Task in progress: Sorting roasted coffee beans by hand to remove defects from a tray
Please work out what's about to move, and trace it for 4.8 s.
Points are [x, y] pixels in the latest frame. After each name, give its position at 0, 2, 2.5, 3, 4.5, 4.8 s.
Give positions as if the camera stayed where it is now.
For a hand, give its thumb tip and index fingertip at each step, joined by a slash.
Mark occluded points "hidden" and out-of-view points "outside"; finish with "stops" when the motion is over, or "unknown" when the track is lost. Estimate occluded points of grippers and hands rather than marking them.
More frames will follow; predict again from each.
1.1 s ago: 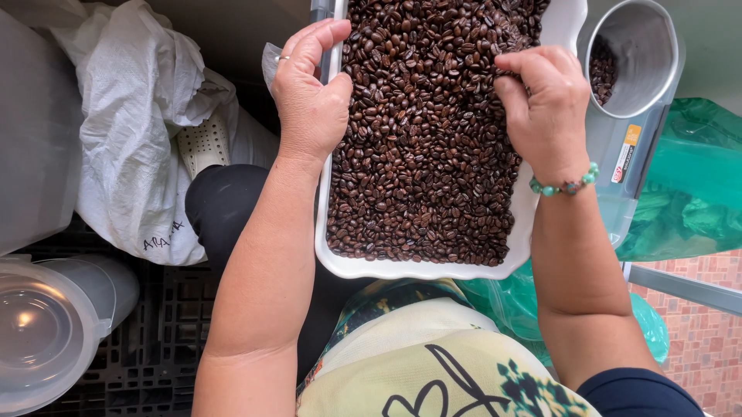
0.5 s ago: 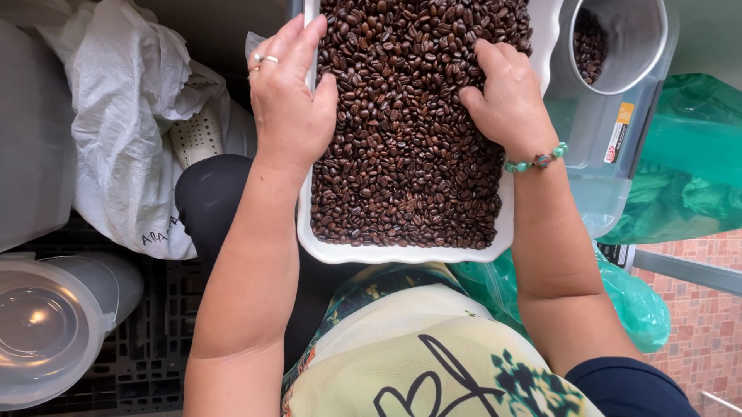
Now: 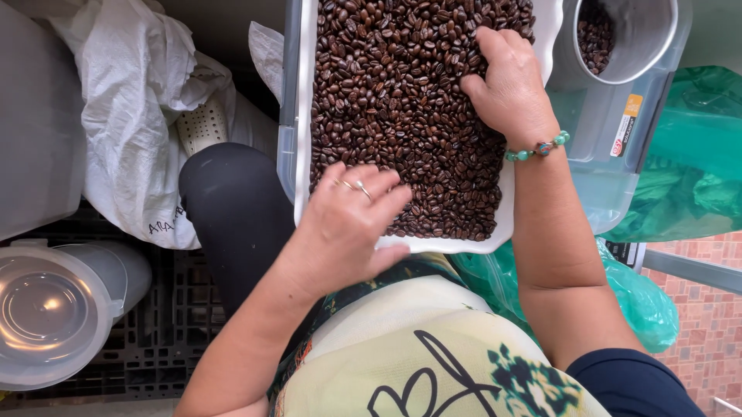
left hand: [408, 250]/[407, 191] [376, 242]/[373, 210] [377, 245]/[377, 206] [377, 160]/[341, 97] [375, 158]/[367, 130] [359, 138]/[352, 123]

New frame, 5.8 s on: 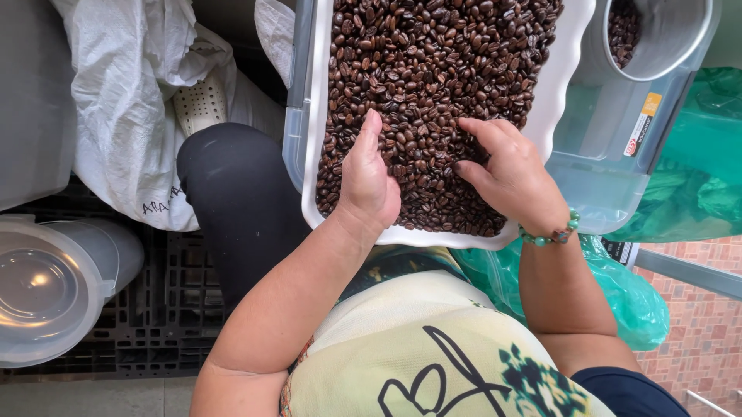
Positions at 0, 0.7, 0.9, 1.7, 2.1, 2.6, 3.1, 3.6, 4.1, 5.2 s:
left hand: [373, 110]/[389, 95] [373, 108]/[387, 93] [368, 111]/[397, 96] [366, 104]/[408, 93] [364, 102]/[408, 93] [362, 100]/[406, 92] [375, 114]/[393, 87] [370, 105]/[383, 86] [365, 102]/[376, 81] [391, 130]/[379, 94]
right hand: [463, 161]/[463, 120] [460, 123]/[452, 94] [445, 101]/[432, 76] [458, 134]/[451, 112] [466, 135]/[461, 116] [461, 136]/[457, 120] [465, 189]/[459, 186] [436, 209]/[422, 207] [449, 140]/[428, 126] [466, 128]/[483, 79]

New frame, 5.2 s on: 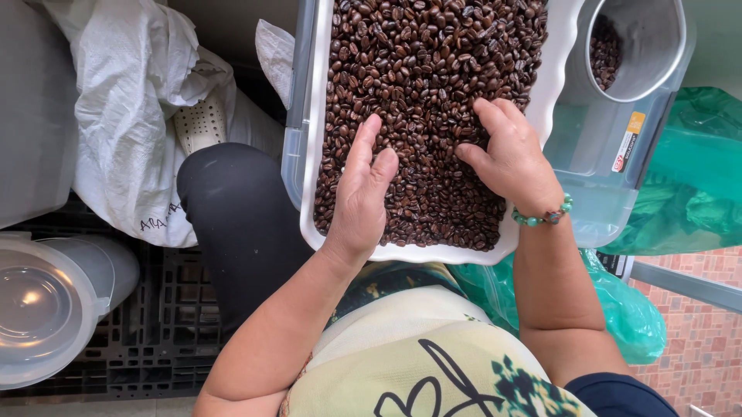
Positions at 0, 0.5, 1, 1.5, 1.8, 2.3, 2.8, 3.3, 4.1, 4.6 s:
left hand: [388, 151]/[376, 117] [447, 281]/[464, 203] [426, 264]/[427, 223] [425, 264]/[426, 222] [426, 264]/[426, 222] [426, 265]/[427, 220] [426, 264]/[427, 217] stops
right hand: [460, 148]/[475, 101] [471, 129]/[469, 99] [472, 59]/[465, 40] [451, 45]/[447, 32] [447, 43]/[446, 39] [570, 30]/[557, 50] [590, 54]/[586, 49] [441, 116]/[442, 77] [466, 87]/[456, 74] [473, 100]/[462, 66]

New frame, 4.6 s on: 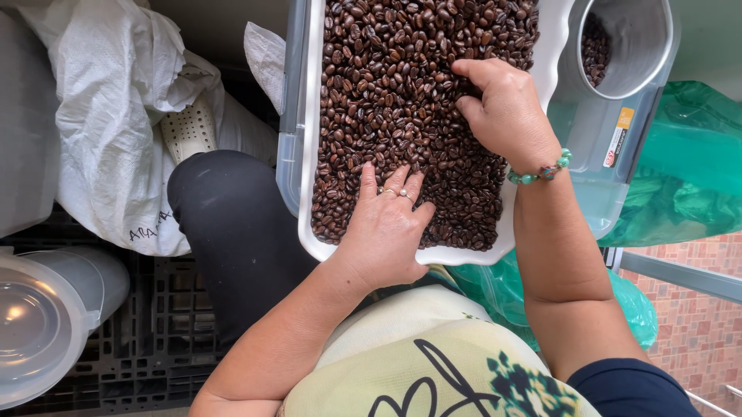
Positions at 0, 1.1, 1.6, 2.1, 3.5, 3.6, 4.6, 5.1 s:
right hand: [467, 98]/[455, 64] [413, 142]/[402, 102] [456, 83]/[445, 71] [468, 90]/[462, 85] [414, 97]/[407, 62] [411, 127]/[388, 104] [435, 66]/[428, 34] [365, 132]/[355, 114]

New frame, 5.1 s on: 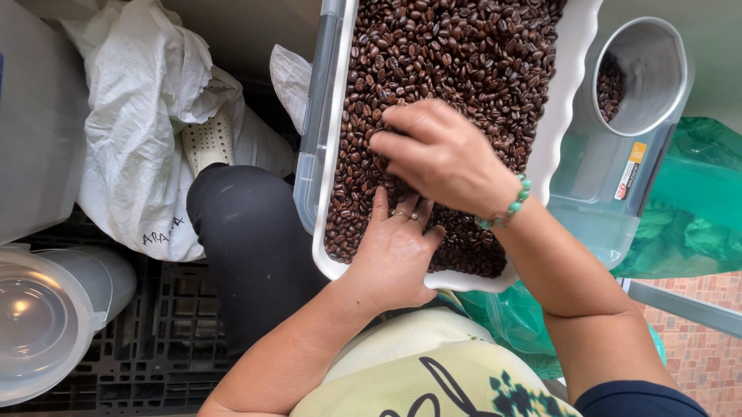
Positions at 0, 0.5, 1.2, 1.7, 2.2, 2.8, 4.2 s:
left hand: [434, 285]/[434, 237] [437, 290]/[433, 236] [434, 286]/[434, 234] [436, 284]/[434, 235] [427, 280]/[435, 237] [428, 278]/[441, 235] [422, 276]/[419, 250]
right hand: [384, 157]/[376, 140] [464, 77]/[454, 81] [455, 84]/[450, 75] [450, 94]/[432, 101] [367, 205]/[355, 200] [394, 86]/[392, 91] [460, 185]/[456, 167]

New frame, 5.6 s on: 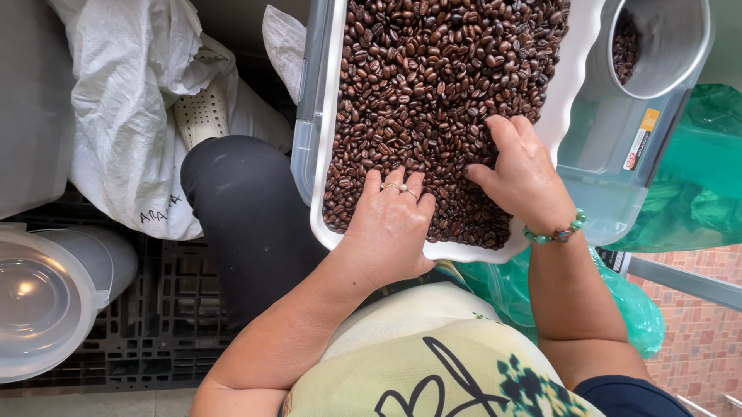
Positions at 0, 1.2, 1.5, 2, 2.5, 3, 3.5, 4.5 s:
metal cup: [656, 44] [656, 44] [656, 44] [656, 44] [662, 29] [647, 64] [649, 73] [676, 76]
right hand: [470, 173]/[488, 127] [449, 90]/[443, 92] [508, 83]/[502, 103] [639, 52]/[639, 46] [621, 51]/[610, 47] [605, 131]/[593, 127] [619, 142]/[605, 130] [587, 96]/[583, 70]

